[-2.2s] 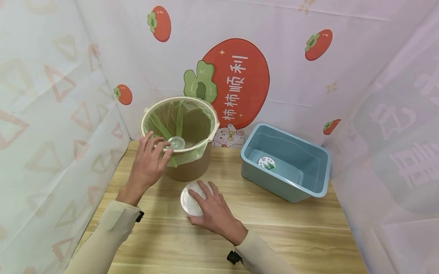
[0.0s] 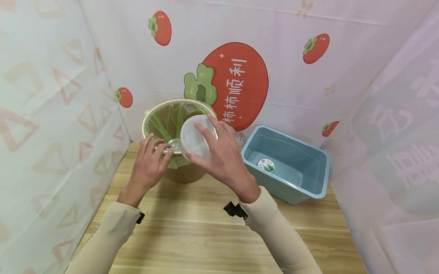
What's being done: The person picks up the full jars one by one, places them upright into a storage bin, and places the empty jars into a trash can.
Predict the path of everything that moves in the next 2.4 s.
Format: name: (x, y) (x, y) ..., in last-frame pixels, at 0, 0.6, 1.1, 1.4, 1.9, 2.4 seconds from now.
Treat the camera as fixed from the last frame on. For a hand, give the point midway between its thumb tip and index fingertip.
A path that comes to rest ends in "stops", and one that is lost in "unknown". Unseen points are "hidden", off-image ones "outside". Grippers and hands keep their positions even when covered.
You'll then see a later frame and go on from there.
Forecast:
clear plastic jar with a translucent white lid: (199, 139) (191, 127) (186, 122) (187, 127) (179, 141) (181, 144)
right hand: (192, 139) (183, 126) (179, 121) (180, 127) (182, 133) (188, 137)

